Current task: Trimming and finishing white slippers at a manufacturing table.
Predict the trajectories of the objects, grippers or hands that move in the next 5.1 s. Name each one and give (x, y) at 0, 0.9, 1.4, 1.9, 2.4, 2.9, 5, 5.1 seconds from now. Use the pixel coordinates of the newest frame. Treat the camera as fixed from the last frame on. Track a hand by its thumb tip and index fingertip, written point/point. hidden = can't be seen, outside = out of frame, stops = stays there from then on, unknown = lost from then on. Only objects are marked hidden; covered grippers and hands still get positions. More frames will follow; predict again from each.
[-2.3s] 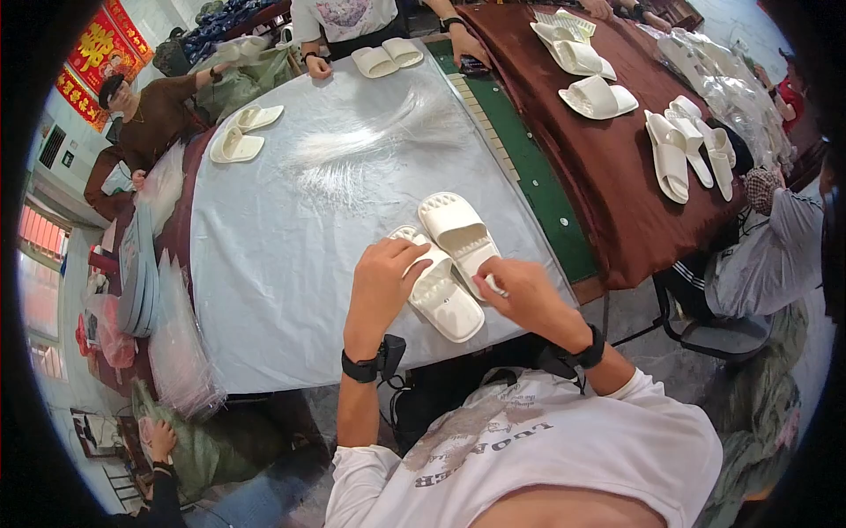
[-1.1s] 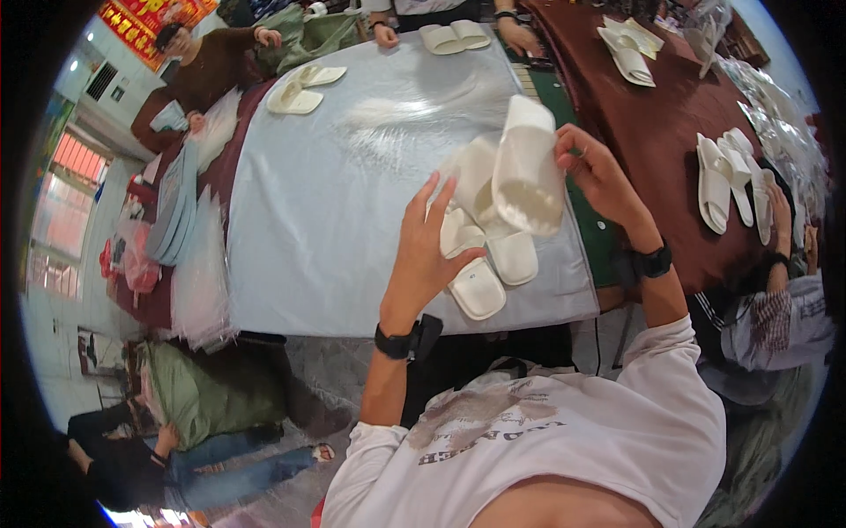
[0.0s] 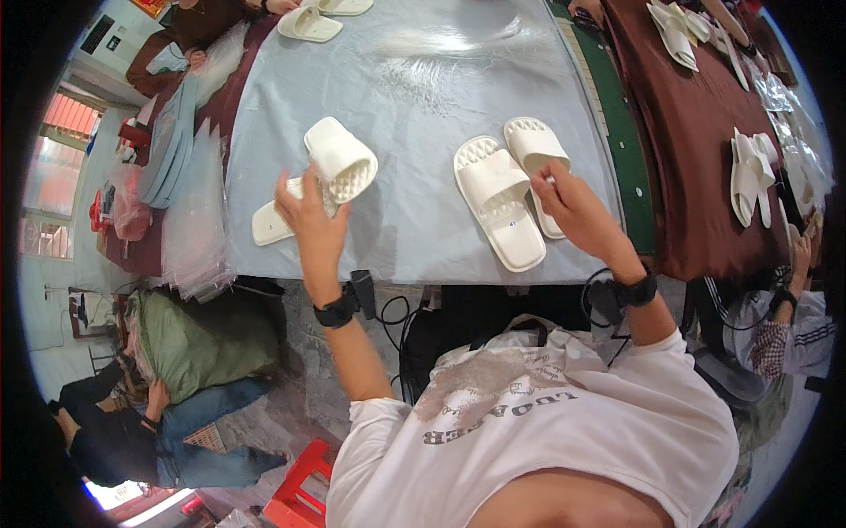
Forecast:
white slipper: (498, 202) (489, 203) (498, 220) stops
white slipper: (539, 161) (539, 161) (539, 161) (539, 161) (539, 161) (540, 158) (544, 187) (544, 187)
white slipper: (280, 218) (297, 209) stops
thin clear plastic tie: hidden hidden (502, 160) (531, 169) (536, 160) hidden (513, 123) (512, 124)
left hand: (346, 203)/(313, 168) (489, 157)/(491, 155) (483, 137)/(480, 128) (527, 173)/(529, 161) (524, 141)/(520, 140) (527, 132)/(503, 142) (505, 125)/(500, 120) (506, 125)/(502, 119)
right hand: (533, 182)/(540, 187) (505, 198)/(510, 197) (518, 197)/(523, 196) (523, 176)/(533, 171) (549, 185)/(552, 189) (537, 159)/(539, 163) (522, 130)/(517, 130) (522, 131)/(517, 131)

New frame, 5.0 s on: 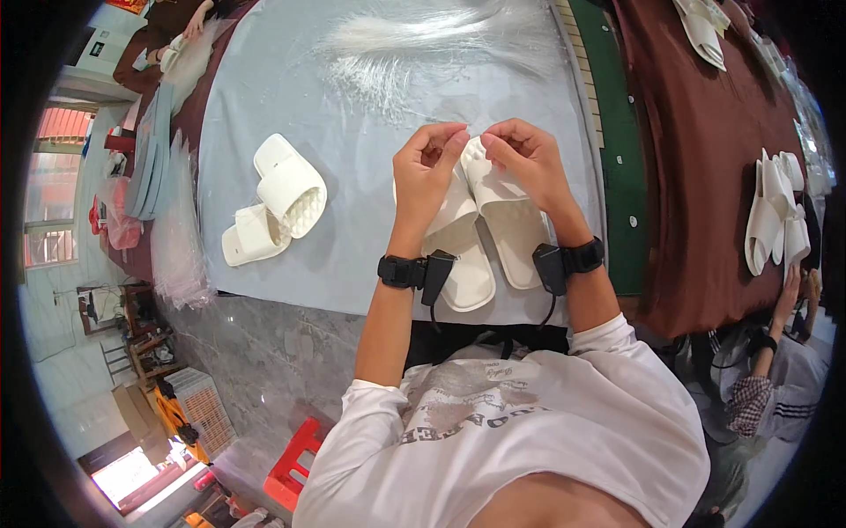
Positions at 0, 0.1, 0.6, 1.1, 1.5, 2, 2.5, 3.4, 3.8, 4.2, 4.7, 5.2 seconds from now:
white slipper: (457, 244) (457, 244) (457, 244) (457, 244) (457, 244) (457, 244) (457, 244) (414, 232) (280, 197) (259, 224) stops
white slipper: (508, 215) (508, 215) (508, 215) (508, 215) (508, 215) (508, 215) (508, 215) (475, 197) (303, 140) (296, 150) stops
white slipper: (763, 215) (763, 215) (763, 215) (763, 215) (763, 215) (763, 215) (763, 215) (763, 215) (759, 204) (619, 195) (506, 215) (517, 218)
white slipper: hidden hidden hidden hidden hidden hidden hidden hidden hidden (668, 318) (514, 281) (516, 269)
left hand: (465, 138)/(461, 129) (466, 138)/(463, 128) (466, 138)/(458, 128) (467, 138)/(458, 130) (473, 141)/(471, 130) (476, 143)/(478, 139) (472, 136)/(478, 135) (436, 189)/(445, 163) (258, 146)/(252, 129) (407, 191)/(386, 108) (448, 189)/(449, 169) (473, 156)/(474, 135)
right hand: (487, 143)/(482, 140) (487, 144)/(482, 142) (484, 145)/(481, 142) (484, 144)/(480, 142) (484, 144)/(482, 144) (486, 146)/(482, 145) (485, 148)/(480, 142) (731, 186)/(732, 182) (750, 196)/(774, 205) (627, 250)/(656, 206) (568, 258)/(576, 219) (611, 213)/(608, 210)

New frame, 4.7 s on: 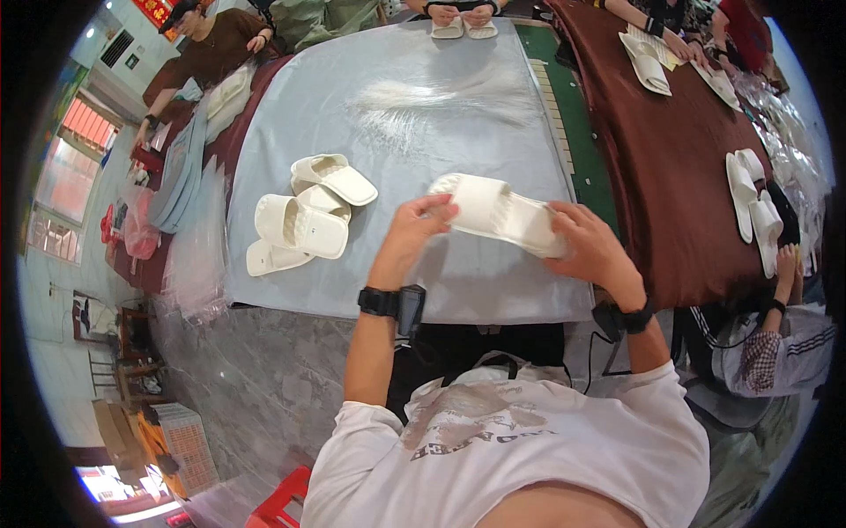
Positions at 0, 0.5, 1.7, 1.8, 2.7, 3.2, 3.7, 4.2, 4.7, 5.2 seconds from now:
white slipper: (500, 214) (505, 196) (520, 201) stops
white slipper: (509, 232) (511, 238) (472, 216) stops
thin clear plastic tie: hidden hidden hidden hidden hidden (594, 246) (511, 262) (497, 266) (465, 208) (459, 200)
left hand: (454, 206)/(454, 199) (472, 188)/(472, 175) (469, 171)/(470, 157) (482, 181)/(485, 165) (440, 138)/(446, 126) (522, 277)/(527, 274) (502, 268)/(498, 262) (489, 267)/(486, 261) (441, 174)/(441, 186) (454, 182)/(453, 178)
right hand: (553, 259)/(555, 224) (578, 207)/(574, 202) (482, 178)/(476, 163) (479, 173)/(472, 162) (606, 202)/(596, 202) (665, 206)/(650, 203) (522, 268)/(523, 262) (501, 274)/(503, 274) (490, 235)/(494, 236) (461, 230)/(467, 230)

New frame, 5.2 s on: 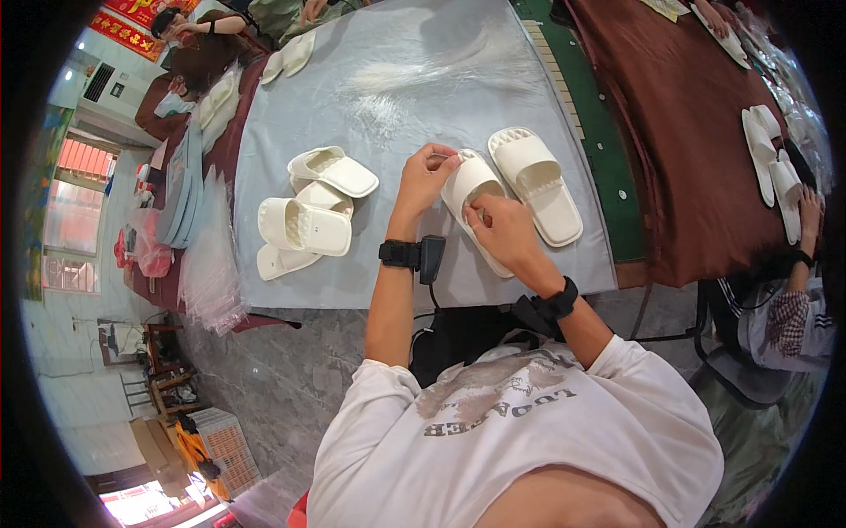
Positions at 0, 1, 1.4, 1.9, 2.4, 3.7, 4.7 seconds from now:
white slipper: (535, 186) (535, 186) (525, 167) (525, 166) (528, 166) (530, 190) (530, 190)
white slipper: (476, 201) (498, 230) stops
thin clear plastic tie: (464, 178) (537, 183) hidden hidden hidden (502, 127) (501, 127)
left hand: (457, 159)/(456, 155) (528, 174)/(524, 171) (507, 130)/(503, 143) (511, 133)/(511, 141) (511, 131)/(513, 140) (507, 143)/(492, 112) (496, 126)/(495, 127)
right hand: (469, 210)/(475, 210) (548, 189)/(545, 190) (525, 170)/(530, 173) (524, 165)/(527, 169) (523, 163)/(528, 169) (502, 131)/(495, 128) (509, 127)/(504, 128)

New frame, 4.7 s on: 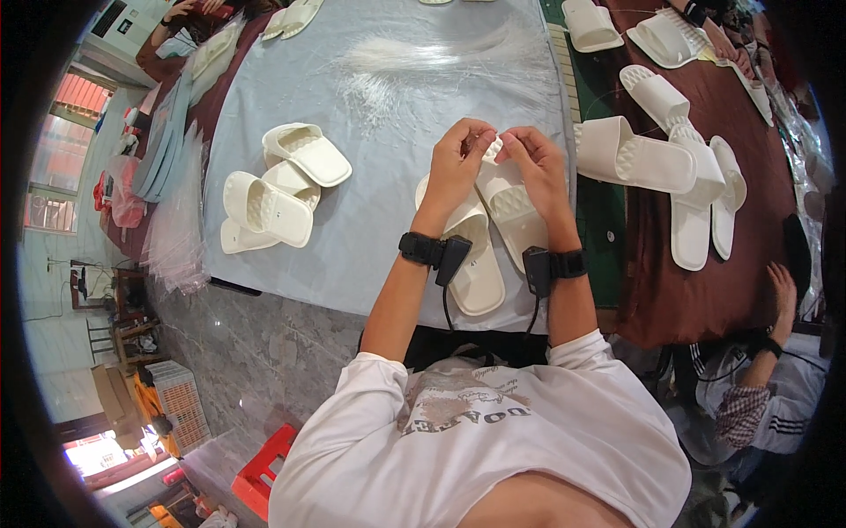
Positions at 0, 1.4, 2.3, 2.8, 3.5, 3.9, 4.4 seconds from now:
thin clear plastic tie: (498, 136) (500, 137) (495, 137) (510, 142) (504, 132) (510, 129) (514, 129)
left hand: (492, 135)/(492, 134) (493, 138)/(492, 138) (494, 142)/(477, 136) (508, 143)/(488, 149) stops
right hand: (507, 139)/(502, 138) (503, 144)/(499, 146) (508, 145)/(504, 142) (523, 149)/(521, 144) (515, 138)/(511, 134) (517, 133)/(513, 130) (515, 129)/(520, 130)

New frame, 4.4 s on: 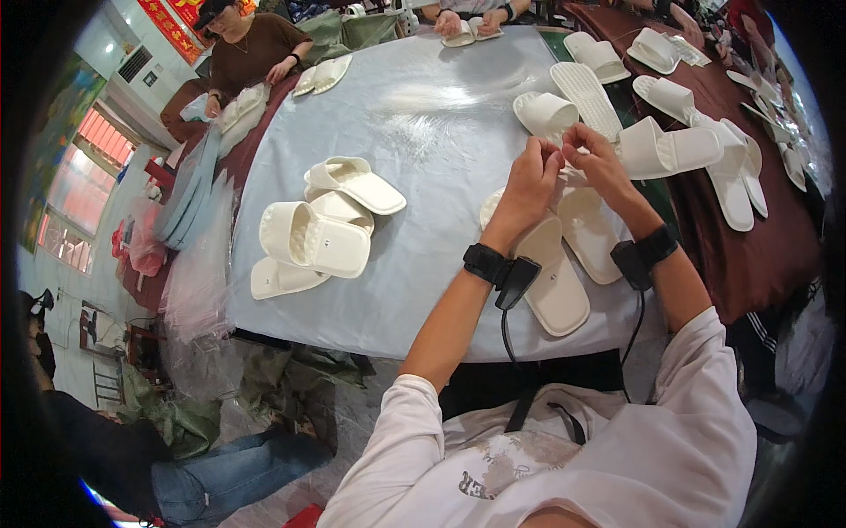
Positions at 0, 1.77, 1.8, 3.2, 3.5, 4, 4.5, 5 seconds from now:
white slipper: (665, 149) (588, 201) (574, 218) (496, 232) (363, 141) (276, 199) (280, 235) (280, 235)
white slipper: (670, 100) (650, 173) (637, 184) (553, 243) (432, 166) (323, 183) (335, 185) (335, 185)
white slipper: (728, 177) (728, 177) (728, 177) (728, 177) (666, 183) (652, 185) (654, 170) (533, 262)
white slipper: (751, 165) (751, 165) (751, 165) (751, 165) (751, 165) (751, 165) (751, 165) (609, 221)
left hand: (557, 152)/(555, 152) (502, 269)/(492, 232) (522, 281)/(509, 245) (555, 259)/(534, 225) (429, 164)/(391, 150) (313, 205)/(292, 185) (344, 224)/(320, 197) (494, 234)/(477, 189)
right hand: (561, 146)/(565, 148) (628, 236)/(627, 216) (611, 256)/(610, 232) (603, 208)/(595, 187) (671, 191)/(685, 178) (627, 209)/(660, 181) (667, 182)/(674, 167) (584, 242)/(576, 224)

